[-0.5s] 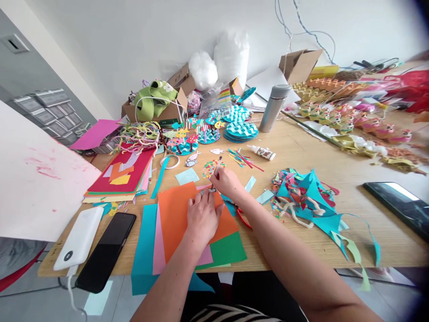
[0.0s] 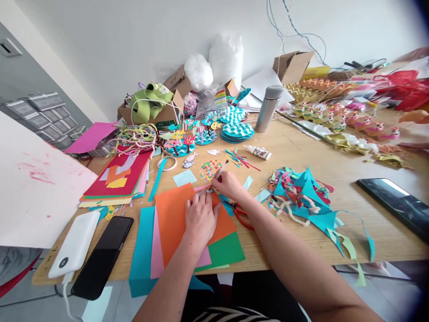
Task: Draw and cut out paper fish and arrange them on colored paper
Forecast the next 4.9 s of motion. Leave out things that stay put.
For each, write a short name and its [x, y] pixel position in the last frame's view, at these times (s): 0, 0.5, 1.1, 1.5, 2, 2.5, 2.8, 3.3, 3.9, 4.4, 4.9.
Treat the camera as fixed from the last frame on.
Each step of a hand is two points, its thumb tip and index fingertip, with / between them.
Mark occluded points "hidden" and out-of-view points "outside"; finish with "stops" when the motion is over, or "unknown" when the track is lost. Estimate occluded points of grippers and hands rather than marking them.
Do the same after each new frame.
left hand: [218, 204]/[211, 196] [218, 203]/[212, 192] [218, 203]/[212, 192] [218, 202]/[212, 192] [216, 201]/[212, 192] [203, 201]/[212, 192] stops

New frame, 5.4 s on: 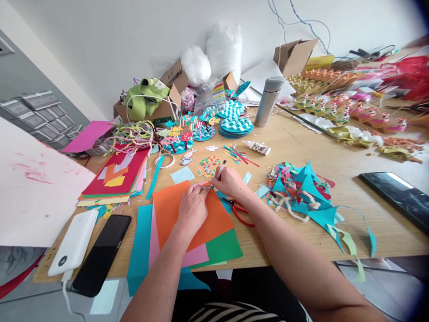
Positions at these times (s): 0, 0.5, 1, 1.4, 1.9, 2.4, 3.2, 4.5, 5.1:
white pen with black ends: [219, 174] [217, 176] [216, 176] [216, 176] [220, 168] [214, 192] [210, 195] [214, 191] [215, 190]
left hand: [202, 198]/[211, 189] [199, 198]/[209, 190] [199, 199]/[209, 189] [196, 199]/[209, 190] [189, 198]/[204, 190] [189, 199]/[207, 187] [188, 198]/[203, 185] [195, 194]/[201, 181] [195, 194]/[201, 182]
right hand: [216, 180]/[215, 182] [212, 182]/[213, 184] [212, 183]/[212, 186] [212, 184]/[213, 187] [206, 174]/[212, 175] [206, 193]/[208, 196] [203, 196]/[204, 198] [206, 192]/[209, 196] [207, 191]/[210, 195]

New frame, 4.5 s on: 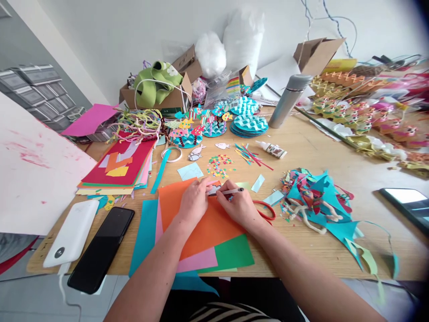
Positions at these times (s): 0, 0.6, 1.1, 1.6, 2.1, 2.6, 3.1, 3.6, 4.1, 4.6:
white pen with black ends: [228, 192] [229, 191] [229, 190] [230, 189] [230, 189] [232, 188] [234, 187] [234, 186] [235, 185] [237, 184]
left hand: [204, 193]/[211, 179] [204, 193]/[211, 180] [204, 192]/[212, 180] [205, 191]/[213, 182] [209, 193]/[214, 183] [209, 192]/[214, 184] [209, 191]/[214, 184] [208, 193]/[214, 187] [210, 192]/[215, 190] [212, 194]/[215, 194]
right hand: [219, 192]/[222, 197] [220, 191]/[223, 196] [221, 191]/[223, 195] [221, 190]/[224, 195] [222, 190]/[224, 194] [223, 189]/[226, 194] [225, 188]/[227, 193] [226, 188]/[228, 192] stops

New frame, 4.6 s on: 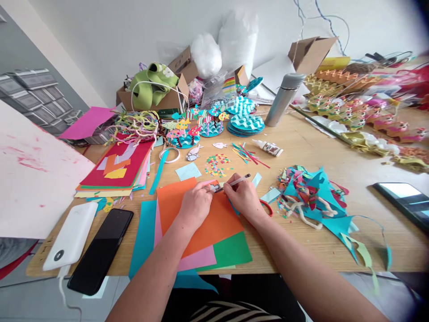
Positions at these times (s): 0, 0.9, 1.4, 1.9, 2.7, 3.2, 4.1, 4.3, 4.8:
left hand: [210, 193]/[213, 194] [209, 193]/[213, 193] [209, 193]/[213, 193] [208, 194]/[214, 193] [211, 193]/[215, 193] [210, 193]/[215, 194] [202, 196]/[214, 193] stops

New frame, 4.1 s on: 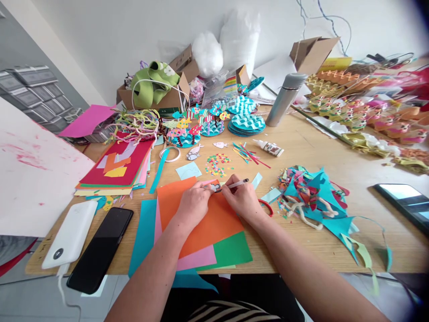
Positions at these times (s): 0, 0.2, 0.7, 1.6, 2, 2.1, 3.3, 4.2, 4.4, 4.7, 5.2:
white pen with black ends: [233, 185] [232, 185] [232, 185] [244, 181] [225, 188] [225, 188] [208, 165] [208, 178] stops
left hand: [203, 195]/[214, 192] [202, 195]/[212, 192] [203, 195]/[212, 192] [202, 195]/[213, 192] [203, 196]/[214, 191] [204, 196]/[214, 192] [222, 206]/[214, 203] [218, 210]/[218, 208] [217, 211]/[218, 211] stops
right hand: [223, 186]/[228, 192] [223, 186]/[227, 191] [224, 186]/[227, 191] [232, 179]/[231, 183] [224, 190]/[215, 189] [224, 190]/[215, 190] [199, 164]/[203, 171] [202, 186]/[203, 190] stops

